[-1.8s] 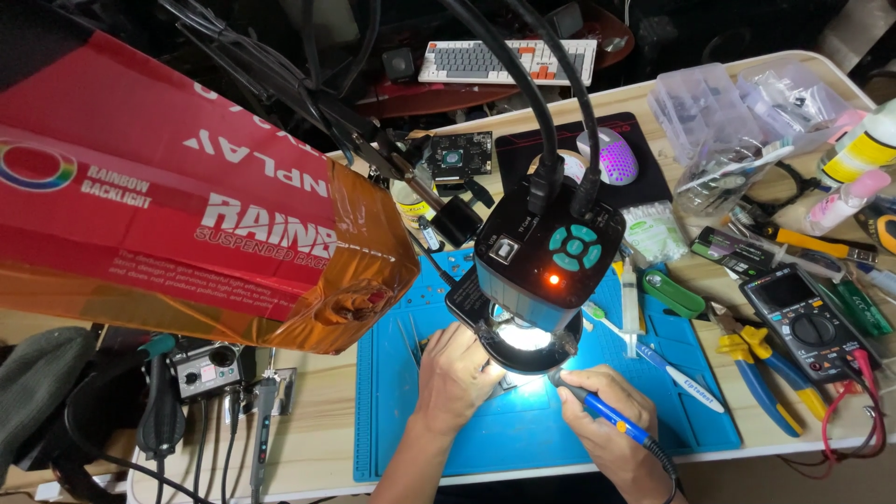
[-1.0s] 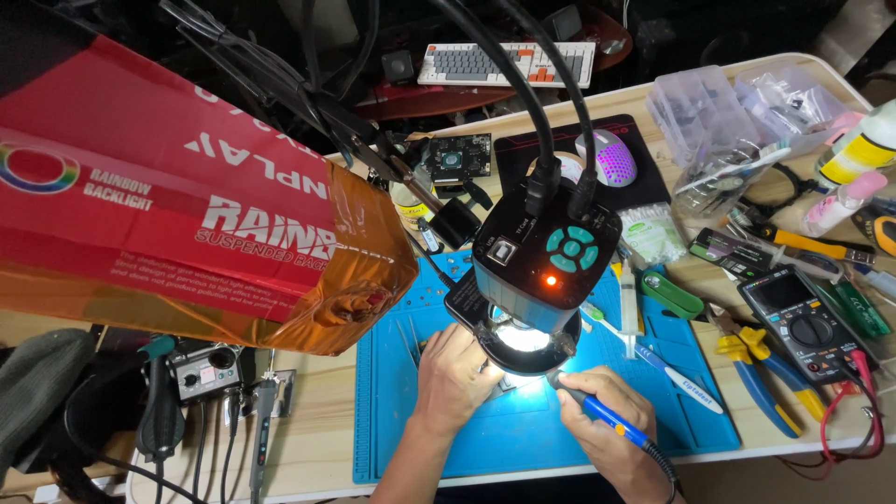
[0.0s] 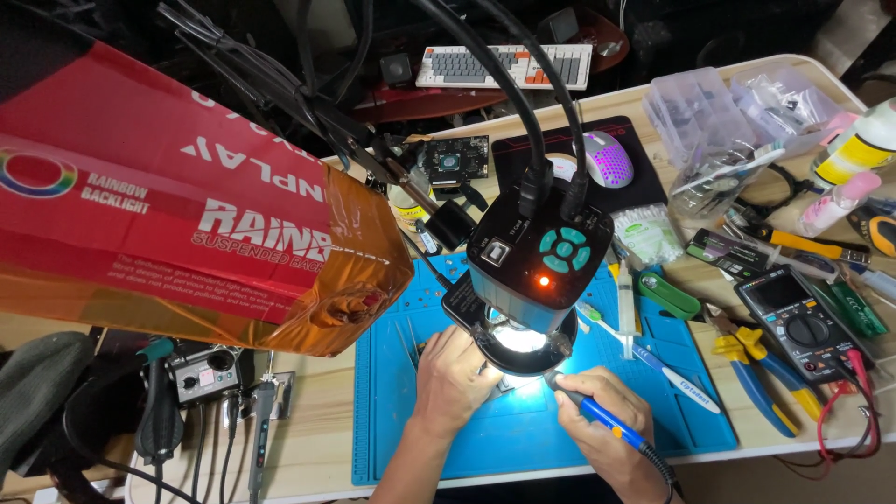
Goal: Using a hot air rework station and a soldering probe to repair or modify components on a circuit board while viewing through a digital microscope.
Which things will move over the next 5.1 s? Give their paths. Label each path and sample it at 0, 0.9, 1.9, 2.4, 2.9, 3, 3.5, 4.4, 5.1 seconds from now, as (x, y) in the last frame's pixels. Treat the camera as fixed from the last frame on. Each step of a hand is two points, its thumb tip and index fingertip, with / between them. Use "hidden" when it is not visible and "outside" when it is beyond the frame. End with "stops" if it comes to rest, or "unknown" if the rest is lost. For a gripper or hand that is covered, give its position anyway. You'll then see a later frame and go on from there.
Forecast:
left hand: (488, 352)/(481, 367) (484, 358)/(481, 367) (483, 351)/(475, 368) (474, 348)/(476, 357) (469, 350)/(474, 358) stops

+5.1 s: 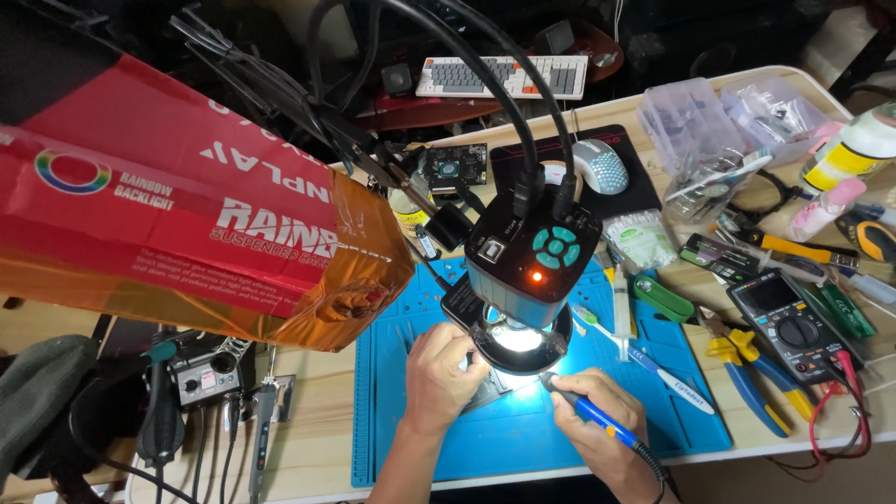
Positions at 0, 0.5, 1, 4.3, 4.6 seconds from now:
blue-handled soldering iron: (595, 414) (610, 414) (614, 411) outside outside
black hot air gun: (161, 414) (161, 414) (161, 414) outside outside
red and white solder wick spool: hidden hidden (349, 364) (332, 387) (332, 387)
left hand: (461, 353)/(469, 357) (444, 334)/(451, 346) (357, 351)/(354, 348) unknown
right hand: (554, 393)/(552, 382) (569, 391)/(573, 381) (578, 391)/(584, 377) outside outside

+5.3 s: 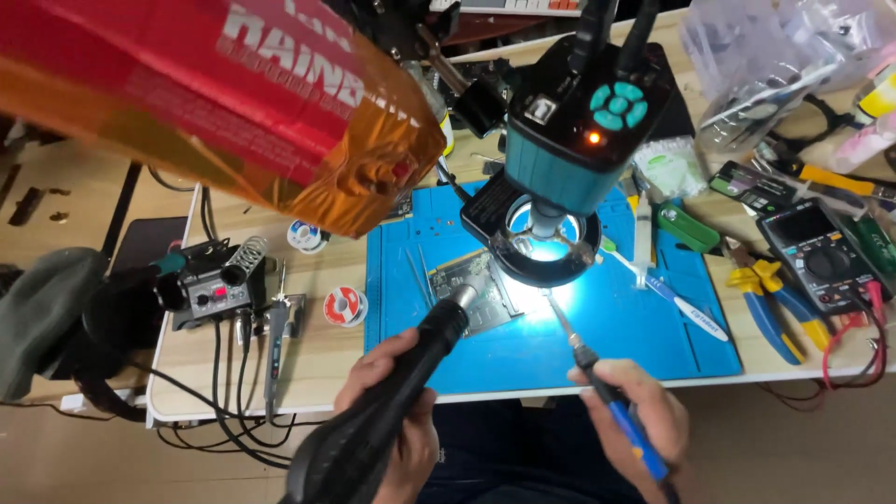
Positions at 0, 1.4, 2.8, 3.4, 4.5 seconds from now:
blue-handled soldering iron: (623, 417) (621, 318) (612, 321) stops
black hot air gun: (375, 413) (424, 330) (441, 310) (444, 310) (454, 315)
left hand: (424, 390)/(387, 365) (489, 309)/(459, 281) (500, 301)/(475, 273) (503, 302)/(480, 275) (508, 302)/(485, 277)
right hand: (584, 397)/(598, 372) (576, 301)/(584, 296) (574, 303)/(577, 296) stops

